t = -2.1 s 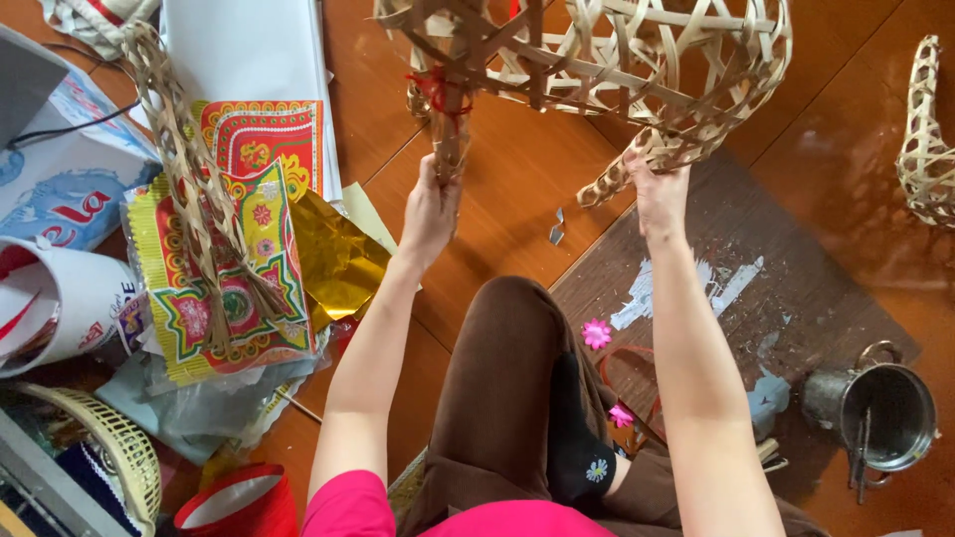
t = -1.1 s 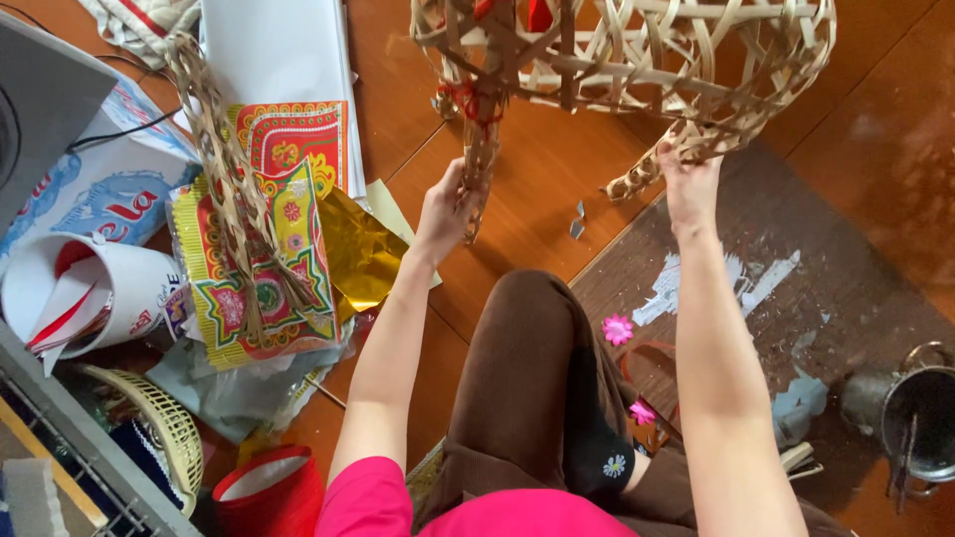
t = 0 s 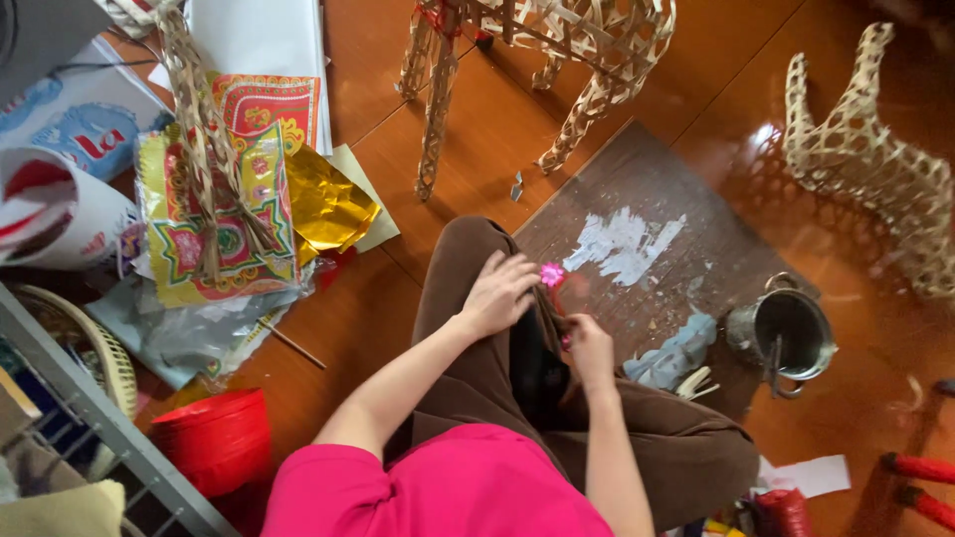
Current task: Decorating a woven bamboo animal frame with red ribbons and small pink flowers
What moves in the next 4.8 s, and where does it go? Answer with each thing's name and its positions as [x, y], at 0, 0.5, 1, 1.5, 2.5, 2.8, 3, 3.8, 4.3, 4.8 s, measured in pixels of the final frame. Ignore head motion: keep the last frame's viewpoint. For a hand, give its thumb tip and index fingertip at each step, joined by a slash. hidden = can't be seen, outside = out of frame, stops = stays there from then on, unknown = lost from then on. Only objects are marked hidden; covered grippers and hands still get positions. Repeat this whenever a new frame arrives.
red ribbon strip: [558, 316] [580, 335] [514, 292] [485, 118] [465, 22] [478, 33] [486, 33] [505, 32] [509, 29] [489, 25]
left hand: [535, 300]/[538, 282] [514, 315]/[514, 320] [505, 278]/[505, 283] [470, 96]/[473, 86] [466, 77]/[471, 72] [463, 113]/[459, 112] [463, 113]/[458, 108] [444, 53]/[442, 40] [452, 52]/[451, 41] [457, 53]/[452, 46]
right hand: [571, 335]/[564, 323] [655, 353]/[654, 342] [508, 289]/[509, 273] [489, 53]/[486, 50] [474, 42]/[470, 16] [467, 94]/[465, 86] [469, 102]/[472, 95] [493, 68]/[503, 72] [495, 70]/[502, 68] [482, 72]/[491, 68]

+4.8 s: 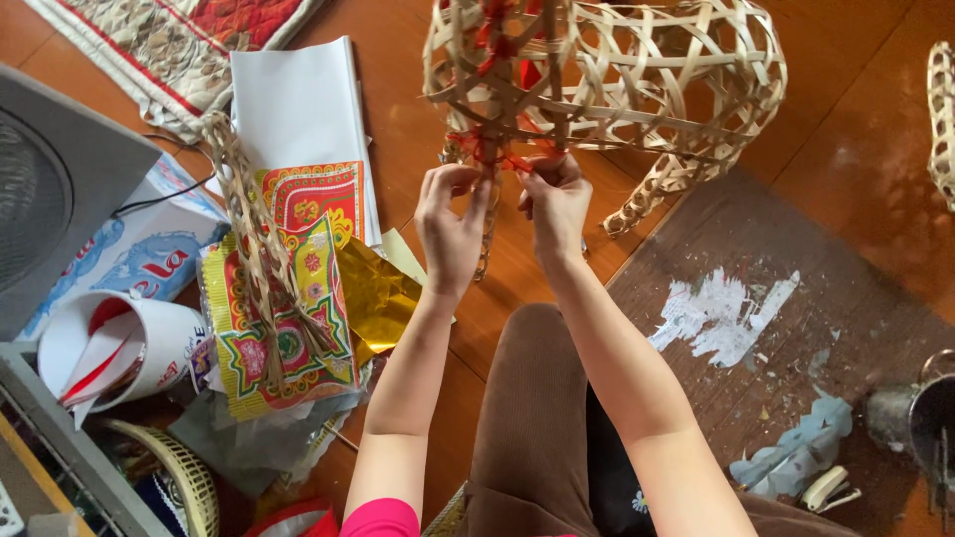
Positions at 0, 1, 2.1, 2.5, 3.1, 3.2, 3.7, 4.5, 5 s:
red ribbon strip: [515, 161] [525, 160] [539, 172] [532, 233] [475, 292] [472, 300] [468, 249] [471, 259] [487, 233]
left hand: [488, 177]/[481, 171] [491, 168]/[501, 171] [461, 210]/[463, 210] [498, 217]/[476, 229] [505, 205]/[512, 205] [503, 209]/[510, 209] [494, 208]/[497, 206] [468, 204]/[467, 200] [487, 204]/[503, 209]
right hand: [524, 171]/[533, 166] [510, 177]/[520, 169] [580, 182]/[585, 183] [540, 255]/[545, 253] [491, 331]/[480, 310] [505, 401]/[505, 375] [514, 200]/[511, 201] [520, 197]/[525, 202] [534, 200]/[537, 205]

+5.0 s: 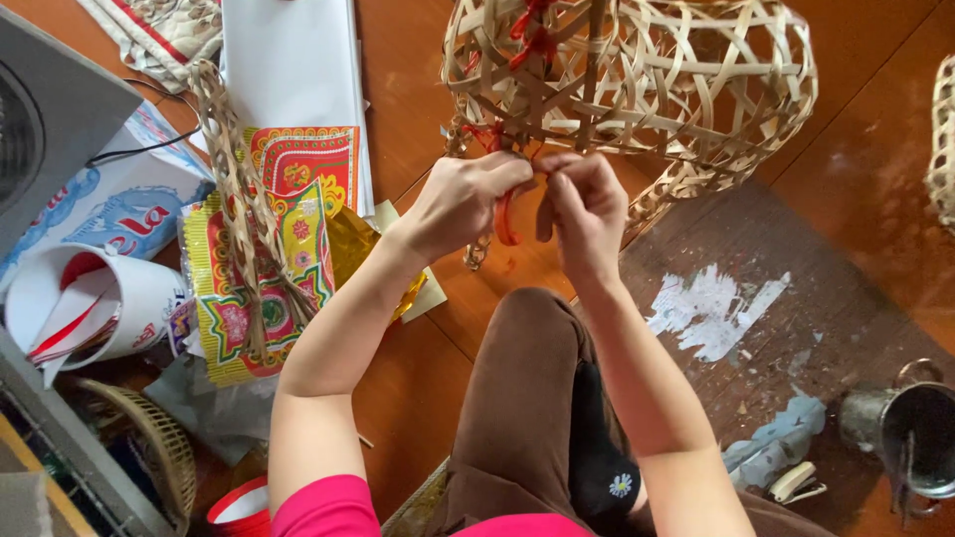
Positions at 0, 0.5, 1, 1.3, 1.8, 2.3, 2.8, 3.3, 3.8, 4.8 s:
red ribbon strip: [507, 209] [481, 229] [485, 233] [494, 228] [586, 217] [581, 220] [573, 267] [589, 262] [583, 273] hidden
left hand: [511, 178]/[527, 184] [494, 183]/[504, 193] [508, 186]/[514, 197] [503, 181]/[515, 178] [512, 184]/[520, 185] [513, 169]/[523, 152] [497, 178]/[507, 171] [496, 163]/[496, 166] [496, 168]/[497, 173] [514, 171]/[509, 180]
right hand: [558, 179]/[560, 184] [557, 194]/[552, 191] [530, 193]/[522, 180] [507, 205]/[509, 210] [545, 192]/[543, 157] [519, 185]/[518, 181] [519, 185]/[509, 179] [514, 182]/[501, 172] [522, 174]/[518, 169] [650, 471]/[650, 453]

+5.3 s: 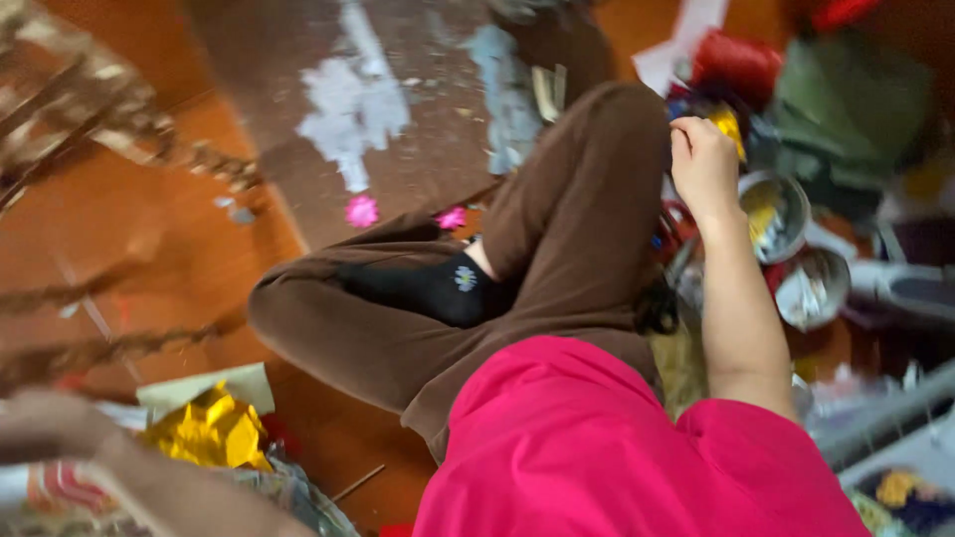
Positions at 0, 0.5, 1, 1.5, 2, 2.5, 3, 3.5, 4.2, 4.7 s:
woven bamboo animal frame with red ties: [52, 127] [52, 127] [52, 127] [52, 127] [52, 127] [52, 127] [52, 127] outside outside outside
red-handled scissors: [671, 231] [634, 186] [587, 130] outside outside [398, 138] [360, 192] stops
left hand: [6, 401]/[11, 401] [36, 389]/[47, 383] outside outside outside [458, 511]/[459, 511] [165, 419]/[88, 450] [117, 373]/[76, 393] outside [249, 281]/[244, 275]
right hand: [678, 133]/[673, 125] [689, 223]/[680, 194] [606, 131]/[589, 134] [47, 468]/[90, 439] [70, 440]/[90, 404] [439, 138]/[435, 109] [203, 236]/[165, 162] [153, 213]/[125, 181] outside [361, 253]/[342, 251]

